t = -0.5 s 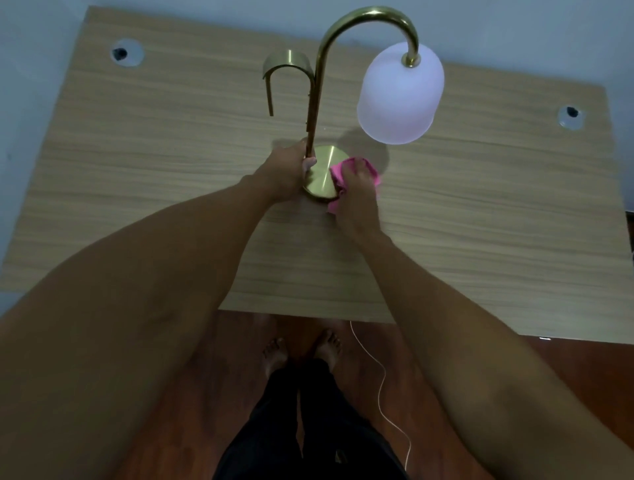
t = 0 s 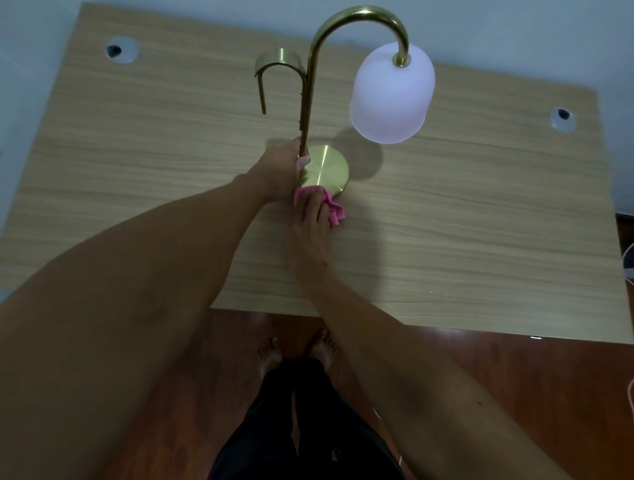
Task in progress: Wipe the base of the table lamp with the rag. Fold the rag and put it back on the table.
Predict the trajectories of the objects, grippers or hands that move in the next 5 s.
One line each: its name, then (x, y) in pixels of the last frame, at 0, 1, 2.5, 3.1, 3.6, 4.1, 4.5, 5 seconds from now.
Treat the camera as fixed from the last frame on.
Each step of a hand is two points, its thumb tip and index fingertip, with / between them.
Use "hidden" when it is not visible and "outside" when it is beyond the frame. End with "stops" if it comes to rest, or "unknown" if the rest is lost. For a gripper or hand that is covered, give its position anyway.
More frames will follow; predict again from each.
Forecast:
pink rag: (320, 203) (325, 211) (262, 233) (283, 230) (300, 227) (399, 238) (493, 250) (524, 271)
left hand: (305, 154)/(306, 159) (308, 155)/(305, 157) (309, 157)/(305, 158) (255, 209)/(262, 213) (270, 219)/(292, 230) (361, 234)/(376, 205) (477, 270)/(477, 214) (506, 287)/(503, 237)
right hand: (302, 221)/(309, 196) (322, 226)/(316, 210) (272, 234)/(270, 210) (292, 215)/(286, 202) (331, 212)/(327, 200) (445, 232)/(440, 218) (526, 248)/(516, 234) (550, 271)/(557, 267)

